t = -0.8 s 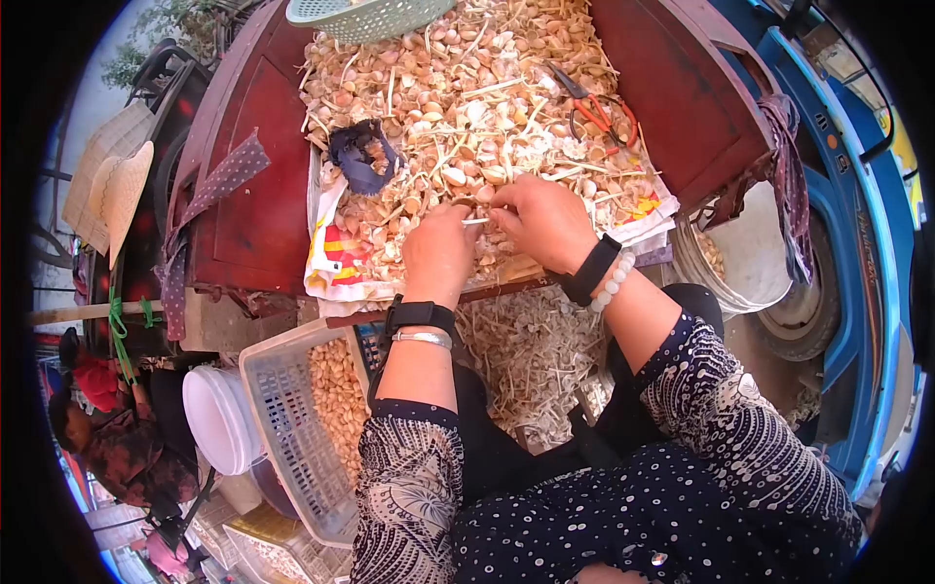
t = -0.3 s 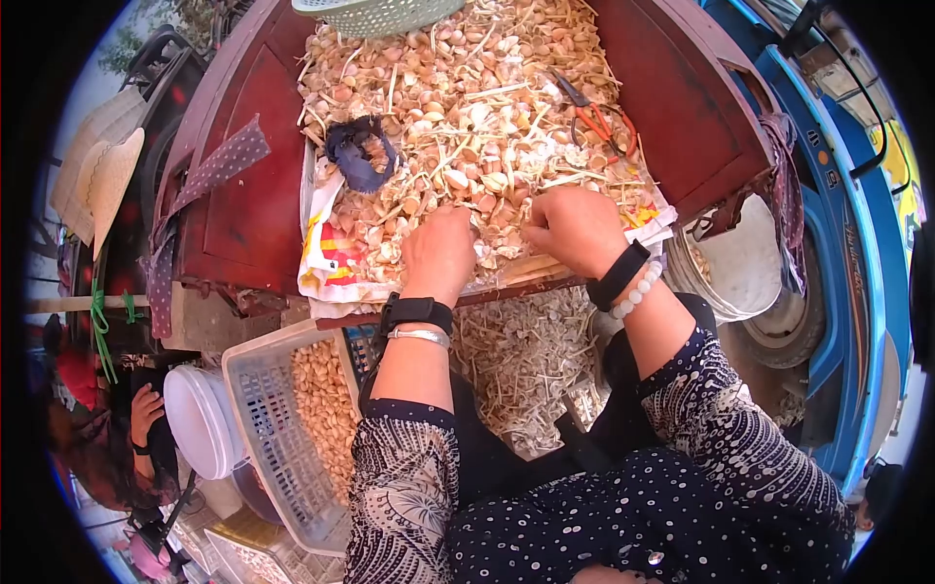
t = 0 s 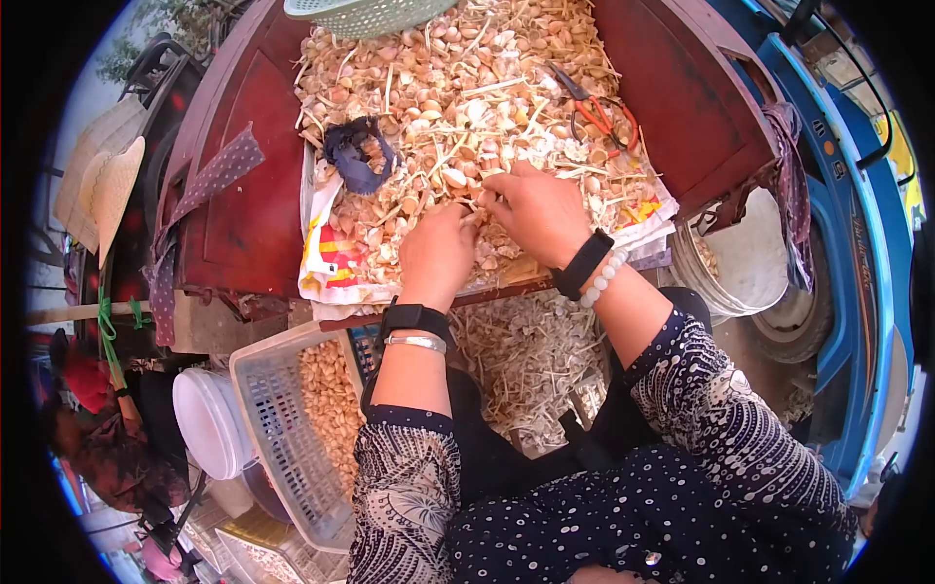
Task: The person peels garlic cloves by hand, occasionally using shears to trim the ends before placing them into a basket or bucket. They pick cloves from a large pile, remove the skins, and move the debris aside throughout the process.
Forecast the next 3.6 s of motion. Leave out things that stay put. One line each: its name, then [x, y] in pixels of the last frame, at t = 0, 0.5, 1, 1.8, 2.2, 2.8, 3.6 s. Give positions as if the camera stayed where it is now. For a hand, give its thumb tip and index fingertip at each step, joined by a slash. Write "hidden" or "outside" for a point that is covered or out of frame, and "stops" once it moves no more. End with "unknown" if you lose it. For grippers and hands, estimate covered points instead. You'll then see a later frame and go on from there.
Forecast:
small garlic clove: hidden [468, 220] hidden hidden hidden [468, 316] [452, 304]
cluster of garlic cloves: hidden hidden hidden hidden [477, 210] [481, 272] [455, 273]
left hand: [467, 227]/[462, 218] [468, 228]/[469, 213] [429, 221]/[432, 215] [407, 248]/[420, 252] [424, 257]/[462, 266] [453, 258]/[482, 251] [438, 276]/[445, 246]
right hand: [494, 199]/[495, 192] [498, 209]/[498, 208] [497, 214]/[496, 206] [503, 164]/[498, 148] [520, 193]/[501, 179] [498, 263]/[488, 251] [503, 255]/[496, 249]

